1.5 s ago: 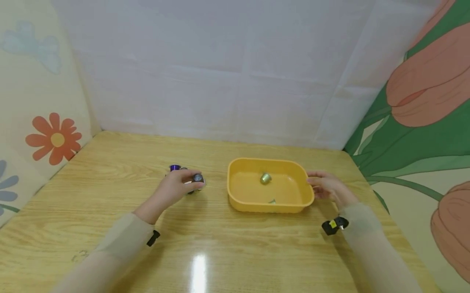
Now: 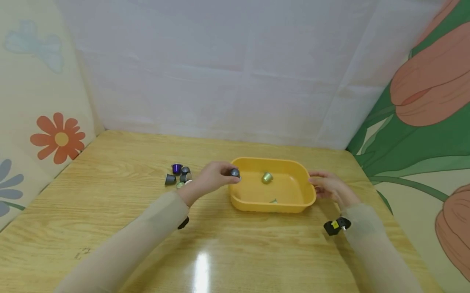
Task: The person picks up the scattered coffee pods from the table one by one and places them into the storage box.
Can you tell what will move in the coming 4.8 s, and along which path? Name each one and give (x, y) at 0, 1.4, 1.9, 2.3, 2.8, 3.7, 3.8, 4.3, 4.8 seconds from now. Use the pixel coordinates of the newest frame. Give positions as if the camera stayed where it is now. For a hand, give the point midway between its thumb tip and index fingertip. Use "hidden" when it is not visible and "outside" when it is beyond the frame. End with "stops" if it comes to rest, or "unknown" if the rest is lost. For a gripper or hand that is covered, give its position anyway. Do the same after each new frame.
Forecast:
dark gray coffee pod: (235, 173) (250, 173) (257, 175) (265, 175) (272, 176) (283, 180) (284, 181) (285, 182) (286, 184)
left hand: (231, 175) (247, 175) (255, 178) (261, 179) (269, 181) (279, 185) (279, 186) (281, 188) (282, 189)

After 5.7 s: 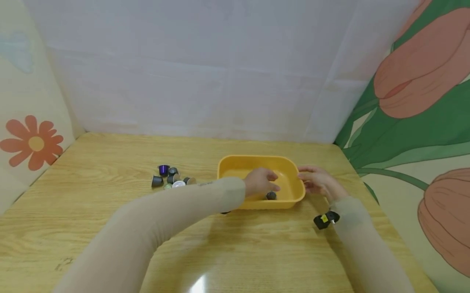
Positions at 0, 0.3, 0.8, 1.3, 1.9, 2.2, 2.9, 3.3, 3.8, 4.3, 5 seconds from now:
left hand: (271, 183) (269, 178) (255, 172) (252, 174) (244, 174) (240, 170) (226, 170) (218, 171) (211, 173) (203, 175) (191, 181)

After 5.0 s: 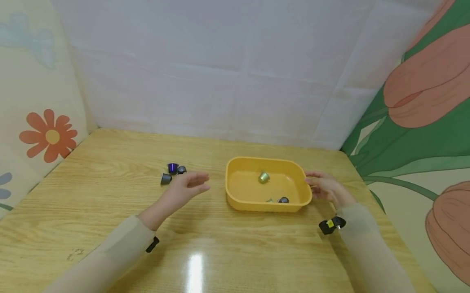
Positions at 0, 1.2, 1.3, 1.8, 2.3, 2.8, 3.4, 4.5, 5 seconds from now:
left hand: (200, 180) (176, 178) (174, 178) (165, 179) (161, 177) (159, 175) (159, 175) (160, 177) (158, 179)

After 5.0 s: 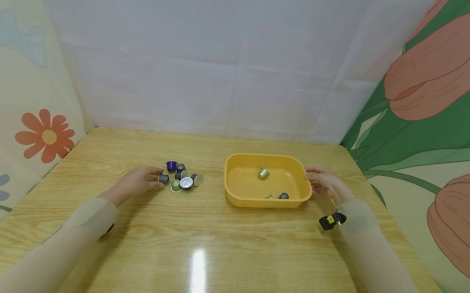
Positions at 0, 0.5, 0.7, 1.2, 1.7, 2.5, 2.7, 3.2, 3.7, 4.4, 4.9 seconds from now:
dark gray coffee pod: (163, 178) (164, 180) (165, 181) (172, 184) (178, 185) (188, 186) (191, 186) (198, 183) (206, 182) (216, 178) (223, 175)
left hand: (156, 177) (157, 179) (158, 179) (165, 182) (171, 184) (181, 185) (183, 185) (190, 182) (197, 180) (209, 177) (216, 173)

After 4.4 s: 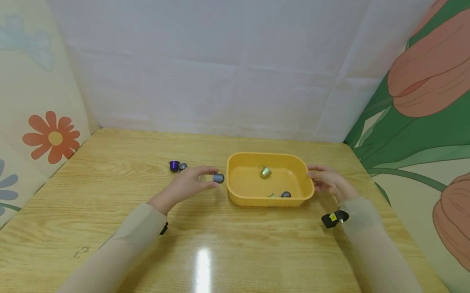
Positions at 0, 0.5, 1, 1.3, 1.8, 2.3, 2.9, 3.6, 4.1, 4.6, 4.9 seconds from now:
dark gray coffee pod: (218, 177) (225, 174) (230, 172) (234, 171) (238, 171) (244, 170) (250, 172) (254, 175) (246, 186) stops
left hand: (211, 176) (218, 173) (223, 172) (226, 171) (231, 170) (237, 169) (243, 171) (247, 175) (248, 174) (242, 171) (236, 170)

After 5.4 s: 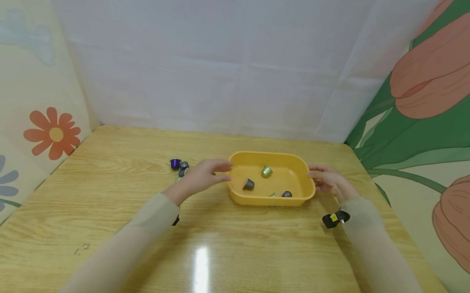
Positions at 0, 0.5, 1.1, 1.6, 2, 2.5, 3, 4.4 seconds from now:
left hand: (224, 171) (211, 175) (203, 179) (193, 180) (185, 179) (178, 179) stops

